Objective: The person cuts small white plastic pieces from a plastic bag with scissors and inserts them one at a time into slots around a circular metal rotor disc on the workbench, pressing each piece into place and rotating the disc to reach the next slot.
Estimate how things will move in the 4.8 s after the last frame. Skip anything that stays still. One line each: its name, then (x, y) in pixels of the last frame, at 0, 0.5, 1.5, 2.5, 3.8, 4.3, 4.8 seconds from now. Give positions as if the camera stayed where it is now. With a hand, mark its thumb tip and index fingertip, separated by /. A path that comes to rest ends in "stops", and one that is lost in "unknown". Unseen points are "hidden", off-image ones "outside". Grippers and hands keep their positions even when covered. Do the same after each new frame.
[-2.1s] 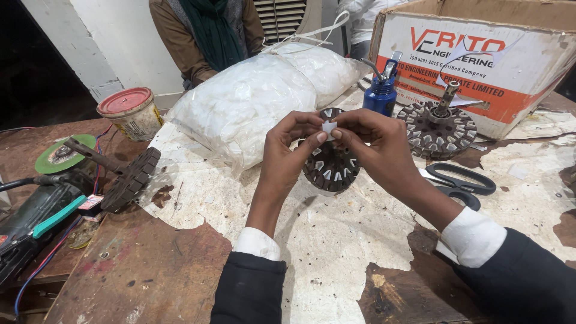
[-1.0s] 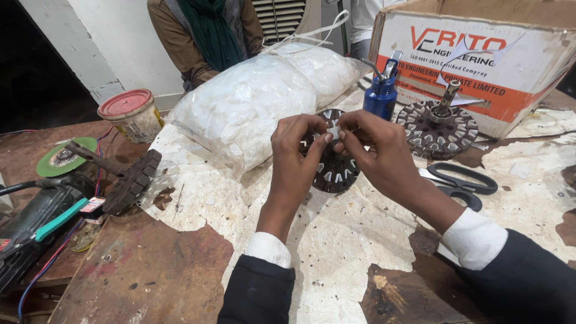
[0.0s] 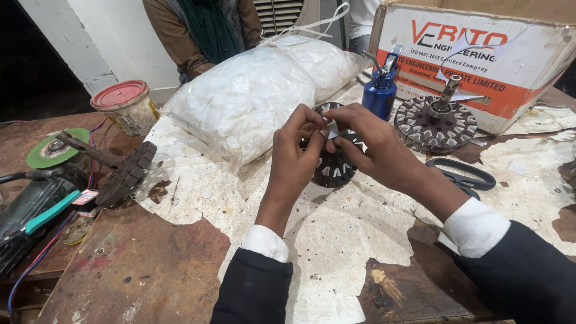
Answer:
slotted metal rotor disc with shaft: (333, 148) (333, 148) (345, 147) stops
small white plastic piece: (331, 131) (335, 132) (349, 118) (350, 120) (346, 128) stops
left hand: (323, 130)/(324, 127) (329, 130)/(330, 131) (349, 132)/(346, 108) (349, 138)/(352, 105) (357, 130)/(346, 114) (348, 124)/(338, 120) (347, 124)/(341, 119)
right hand: (342, 144)/(329, 115) (345, 141)/(344, 132) (355, 119)/(355, 108) (356, 118)/(356, 110) (351, 135)/(346, 103) (349, 132)/(337, 107) (352, 131)/(340, 105)

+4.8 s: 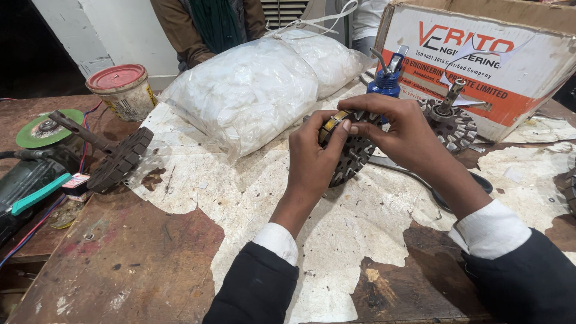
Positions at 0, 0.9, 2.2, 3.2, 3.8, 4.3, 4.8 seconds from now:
slotted metal rotor disc with shaft: (348, 147) (348, 145) (347, 148) (344, 148) (349, 146) (347, 146) (324, 146)
left hand: (348, 122)/(341, 117) (342, 120)/(339, 122) (340, 121)/(335, 122) (319, 117)/(335, 119) (328, 121)/(334, 129) (326, 122)/(334, 116) (316, 119)/(305, 124)
right hand: (352, 129)/(342, 103) (355, 126)/(337, 99) (354, 129)/(336, 105) (356, 124)/(341, 100) (347, 128)/(344, 105) (353, 131)/(340, 107) (421, 174)/(418, 159)

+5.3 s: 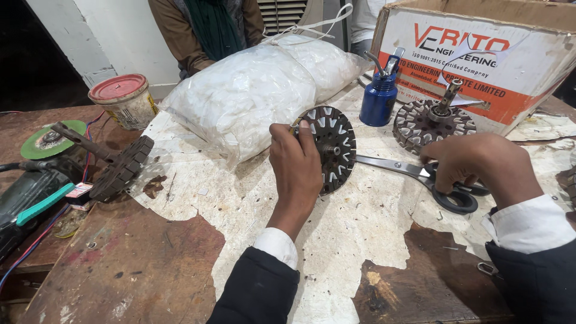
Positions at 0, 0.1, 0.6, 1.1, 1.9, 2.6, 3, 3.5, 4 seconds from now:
slotted metal rotor disc with shaft: (327, 149) (327, 149) (326, 149) (326, 149) (333, 143) (308, 138) (312, 138) (322, 136) (319, 135)
black-handled scissors: (423, 174) (423, 173) (405, 160) (398, 158) (396, 160) (386, 115) (365, 97) (385, 118) (398, 121)
left hand: (306, 122)/(296, 135) (305, 122)/(298, 135) (310, 123)/(299, 139) (302, 119)/(298, 140) (318, 129)/(306, 132) (297, 115)/(287, 118) (312, 117)/(299, 119) (334, 124)/(324, 122) (328, 119)/(316, 119)
right hand: (444, 196)/(432, 164) (436, 202)/(422, 172) (398, 166)/(419, 158) (403, 183)/(414, 167) (394, 154)/(384, 146) (417, 132)/(393, 111) (365, 143)/(356, 89) (386, 177)/(399, 117) (405, 181)/(414, 118)

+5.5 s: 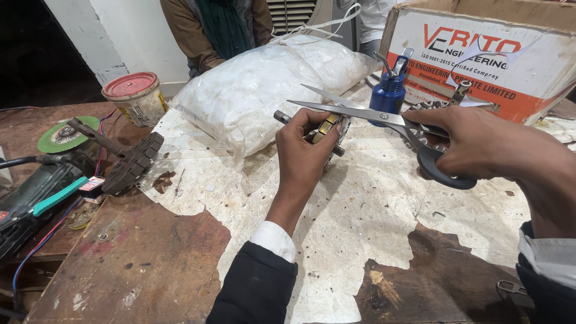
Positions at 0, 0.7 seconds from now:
right hand: (451, 165)/(414, 120) (399, 190)/(413, 126)

